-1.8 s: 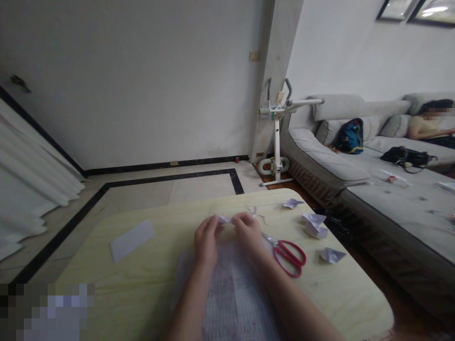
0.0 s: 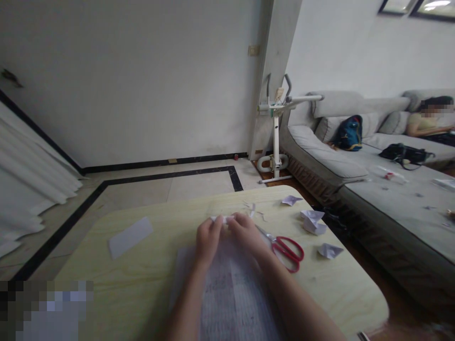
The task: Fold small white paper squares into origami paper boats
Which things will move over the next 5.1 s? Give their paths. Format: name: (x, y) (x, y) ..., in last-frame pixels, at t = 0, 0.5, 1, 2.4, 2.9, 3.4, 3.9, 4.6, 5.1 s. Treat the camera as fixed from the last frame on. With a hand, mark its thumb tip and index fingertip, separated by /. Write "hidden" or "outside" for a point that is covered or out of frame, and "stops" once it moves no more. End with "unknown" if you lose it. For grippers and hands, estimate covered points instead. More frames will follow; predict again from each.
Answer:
left hand: (222, 217)/(223, 229) (223, 217)/(224, 230) (216, 216)/(222, 231) (223, 216)/(222, 223) (224, 218)/(221, 224) (220, 212)/(217, 220) (220, 215)/(218, 224) stops
right hand: (229, 219)/(229, 227) (231, 218)/(234, 229) (231, 219)/(232, 227) (226, 218)/(225, 222) (228, 219)/(226, 221) (222, 212)/(222, 217) (223, 217)/(224, 221) (223, 220)/(225, 220) (224, 221)/(226, 221)

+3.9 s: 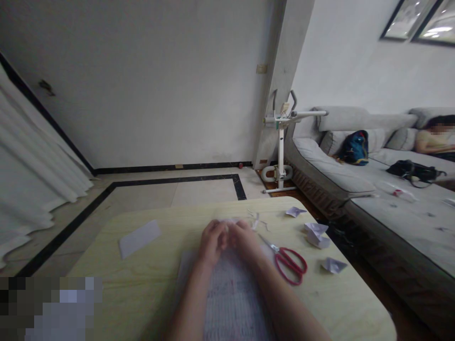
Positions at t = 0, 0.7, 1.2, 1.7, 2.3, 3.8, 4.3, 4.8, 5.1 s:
left hand: (225, 222)/(222, 230) (226, 224)/(224, 229) (225, 226)/(224, 230) (227, 227)/(224, 230) (231, 228)/(228, 228) (226, 223)/(227, 226) (230, 225)/(230, 220) stops
right hand: (228, 223)/(228, 228) (228, 227)/(229, 227) (229, 228)/(230, 228) (229, 228)/(230, 226) (232, 224)/(234, 229) (229, 225)/(227, 227) (233, 222)/(232, 224) (230, 227)/(230, 219) (233, 229)/(232, 218)

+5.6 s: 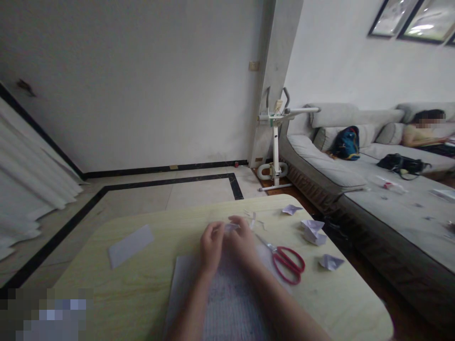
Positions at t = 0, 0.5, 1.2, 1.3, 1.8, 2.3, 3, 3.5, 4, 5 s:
small white paper boat: (230, 227) (229, 226) (227, 225) (228, 224) (225, 226) (222, 219) (225, 223) (221, 225) (221, 225) hidden
left hand: (224, 226)/(224, 225) (224, 225)/(223, 222) (225, 227)/(226, 227) (224, 227)/(226, 228) (222, 225)/(221, 234) (221, 223)/(220, 231) (221, 224)/(222, 221) (223, 228)/(224, 220) (221, 226)/(218, 217) (224, 229)/(223, 221)
right hand: (232, 233)/(230, 219) (234, 228)/(231, 223) (228, 226)/(225, 228) (228, 226)/(226, 228) (233, 222)/(231, 231) (230, 225)/(229, 223) (228, 227)/(228, 219) (228, 224)/(227, 224) (226, 226)/(224, 225) unknown

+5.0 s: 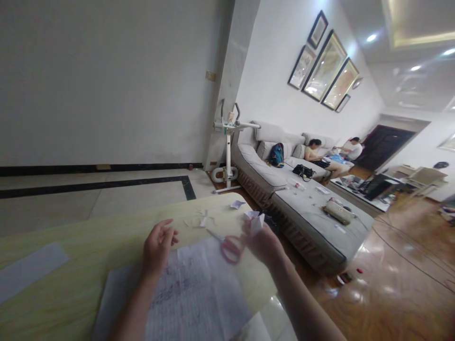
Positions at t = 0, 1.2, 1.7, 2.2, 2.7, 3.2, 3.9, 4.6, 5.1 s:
small white paper boat: hidden (257, 236) (257, 233) (253, 233) (217, 226) (171, 220) (178, 221) stops
white origami paper boat: hidden hidden hidden (253, 237) (217, 230) (172, 225) (178, 226) stops
left hand: (174, 227)/(173, 221) (175, 228)/(175, 223) (175, 228)/(176, 224) (175, 228)/(176, 225) (184, 230)/(188, 223) (163, 222)/(168, 216) (170, 224)/(171, 219) (174, 224)/(173, 219) (175, 225)/(175, 219)

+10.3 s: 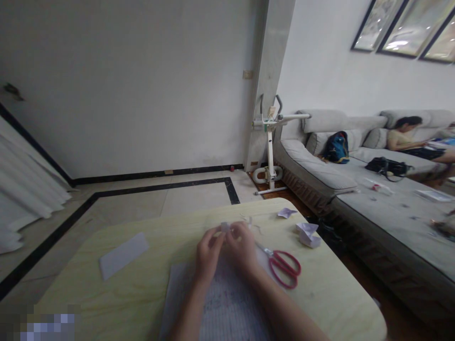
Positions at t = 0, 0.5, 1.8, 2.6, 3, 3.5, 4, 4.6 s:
small white paper boat: (225, 227) (225, 228) (225, 227) (320, 248) (312, 247) (312, 254) (311, 258) (311, 254)
white origami paper boat: (225, 229) (225, 229) (225, 229) (320, 251) (312, 251) (312, 257) stops
right hand: (229, 233)/(228, 233) (231, 232)/(229, 234) (229, 231)/(227, 232) (320, 250)/(318, 253) (315, 254)/(314, 258) (316, 255)/(317, 252) (317, 268)/(313, 263) (319, 258)/(307, 255)

